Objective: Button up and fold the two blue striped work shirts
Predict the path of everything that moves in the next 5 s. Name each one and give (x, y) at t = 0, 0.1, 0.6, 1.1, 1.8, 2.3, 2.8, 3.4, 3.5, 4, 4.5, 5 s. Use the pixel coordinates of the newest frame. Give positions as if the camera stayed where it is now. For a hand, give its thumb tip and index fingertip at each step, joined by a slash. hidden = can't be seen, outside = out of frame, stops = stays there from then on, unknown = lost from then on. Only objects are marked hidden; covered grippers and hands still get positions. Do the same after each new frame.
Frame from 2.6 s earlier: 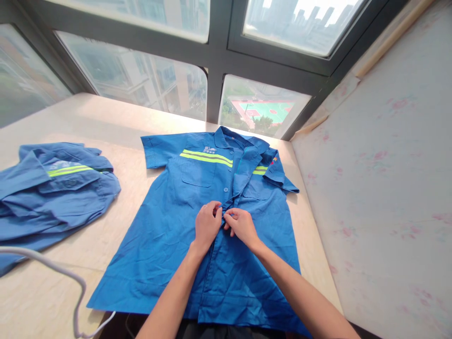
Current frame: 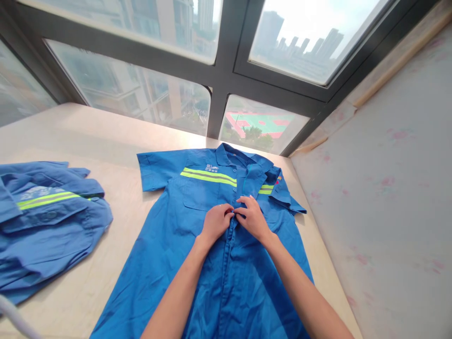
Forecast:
left hand: (231, 213)/(235, 212) (231, 212)/(235, 212) (234, 211)/(233, 207) (232, 211)/(232, 205) (231, 218)/(234, 211) (231, 216)/(233, 215) (230, 215)/(230, 209) (230, 213)/(236, 208) (230, 212)/(235, 208) (230, 208)/(233, 204) (230, 207)/(232, 204) (237, 191)/(234, 189)
right hand: (238, 213)/(231, 214) (238, 212)/(231, 214) (239, 211)/(233, 212) (238, 212)/(232, 212) (238, 212)/(231, 212) (239, 212)/(232, 212) (236, 216)/(235, 218) (238, 212)/(237, 215) (241, 209)/(238, 210) (250, 202)/(250, 204) (252, 200)/(251, 196) (249, 193)/(251, 190)

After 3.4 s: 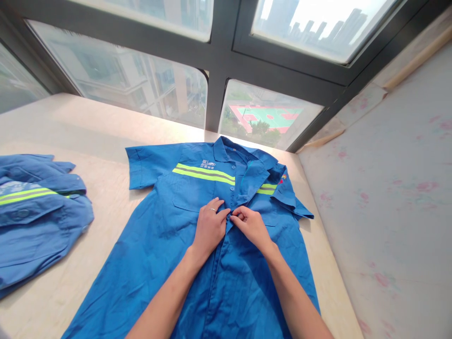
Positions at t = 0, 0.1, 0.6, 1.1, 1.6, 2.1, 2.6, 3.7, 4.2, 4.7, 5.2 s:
blue striped work shirt: (223, 245) (223, 244) (223, 243) (224, 241) (225, 237) stops
left hand: (224, 215)/(231, 210) (225, 215)/(231, 210) (224, 210)/(228, 206) (224, 209)/(227, 205) (234, 190)/(232, 188) (229, 189)/(233, 190) (232, 185)/(233, 186) (231, 185)/(234, 186) (230, 185)/(231, 185) (237, 189)/(232, 184) (230, 192)/(232, 189)
right hand: (233, 215)/(232, 217) (236, 212)/(234, 212) (247, 204)/(248, 206) (250, 202)/(250, 196) (248, 193)/(250, 190) (239, 187)/(232, 186) (240, 187)/(235, 186) (238, 187)/(232, 184) (238, 187)/(230, 185) stops

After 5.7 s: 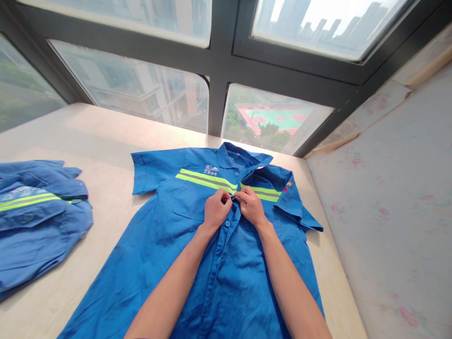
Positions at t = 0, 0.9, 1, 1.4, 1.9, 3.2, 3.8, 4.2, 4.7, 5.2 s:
blue striped work shirt: (222, 247) (223, 246) (222, 246) (222, 246) (222, 247) (222, 245) (223, 244) (224, 243) (223, 240) (227, 233)
left hand: (228, 199)/(229, 200) (228, 198)/(228, 193) (229, 197)/(228, 192) (232, 196)/(231, 193) (230, 195)/(228, 192) (227, 196)/(228, 189) (225, 201)/(234, 188) (229, 202)/(232, 187) (226, 174)/(228, 171) (233, 170)/(235, 171)
right hand: (239, 196)/(232, 198) (237, 197)/(236, 199) (236, 197)/(235, 200) (236, 196)/(235, 201) (237, 194)/(236, 198) (244, 191)/(253, 179) (244, 173)/(251, 158) (248, 171)/(243, 164) (241, 170)/(236, 168) (241, 170)/(236, 168)

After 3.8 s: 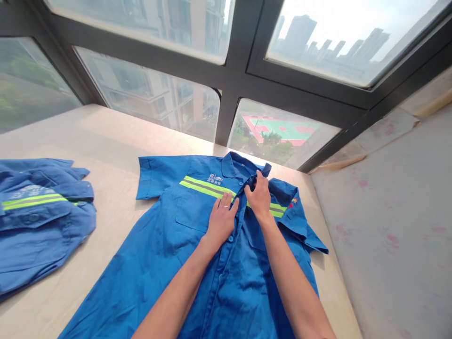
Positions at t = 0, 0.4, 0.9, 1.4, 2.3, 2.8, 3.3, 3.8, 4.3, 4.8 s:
blue striped work shirt: (225, 258) (225, 258) (224, 253) (229, 247) (228, 246) (228, 247) (222, 275) (222, 292) stops
left hand: (229, 213)/(238, 199) (233, 214)/(237, 199) (231, 185)/(233, 181) (238, 181)/(240, 182) (242, 176)/(242, 177) (240, 181)/(240, 181) (238, 200)/(238, 200) (241, 210)/(240, 209) stops
right hand: (249, 185)/(257, 171) (254, 183)/(249, 176) (246, 182)/(242, 179) (246, 182)/(241, 179) (248, 181)/(243, 179) (249, 183)/(244, 183) (245, 204)/(240, 202) (249, 219)/(242, 213) stops

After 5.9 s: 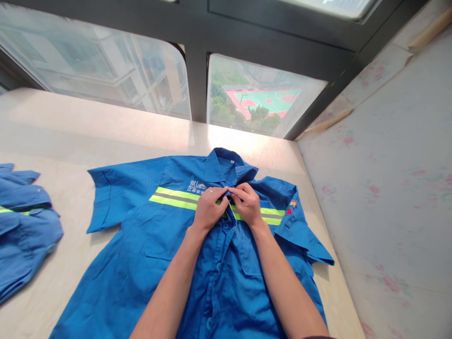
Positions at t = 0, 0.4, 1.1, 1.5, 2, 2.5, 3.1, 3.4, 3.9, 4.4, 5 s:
left hand: (225, 196)/(231, 188) (225, 195)/(232, 189) (227, 194)/(233, 188) (226, 193)/(233, 188) (225, 193)/(233, 189) (224, 192)/(231, 188) (225, 191)/(227, 187) (226, 191)/(228, 189) (222, 190)/(222, 197) (223, 191)/(223, 194) (223, 191)/(222, 192)

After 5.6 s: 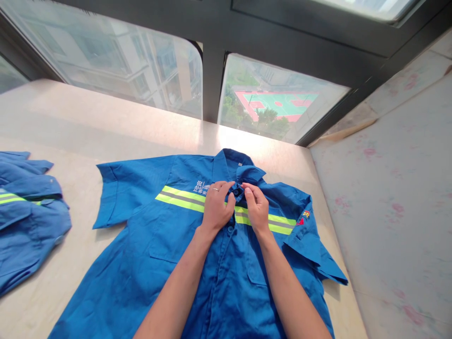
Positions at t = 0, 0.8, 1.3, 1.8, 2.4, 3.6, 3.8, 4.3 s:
left hand: (232, 194)/(236, 184) (227, 196)/(236, 184) (226, 196)/(233, 182) (229, 196)/(238, 184) (238, 197)/(243, 193) (240, 196)/(241, 195) (234, 193)/(237, 189) (230, 194)/(234, 183)
right hand: (247, 190)/(241, 186) (265, 187)/(257, 176) (276, 185)/(269, 185) (275, 180)/(268, 176) (266, 179)/(268, 181) (268, 175)/(268, 177) (274, 176)/(280, 171) (244, 184)/(250, 171)

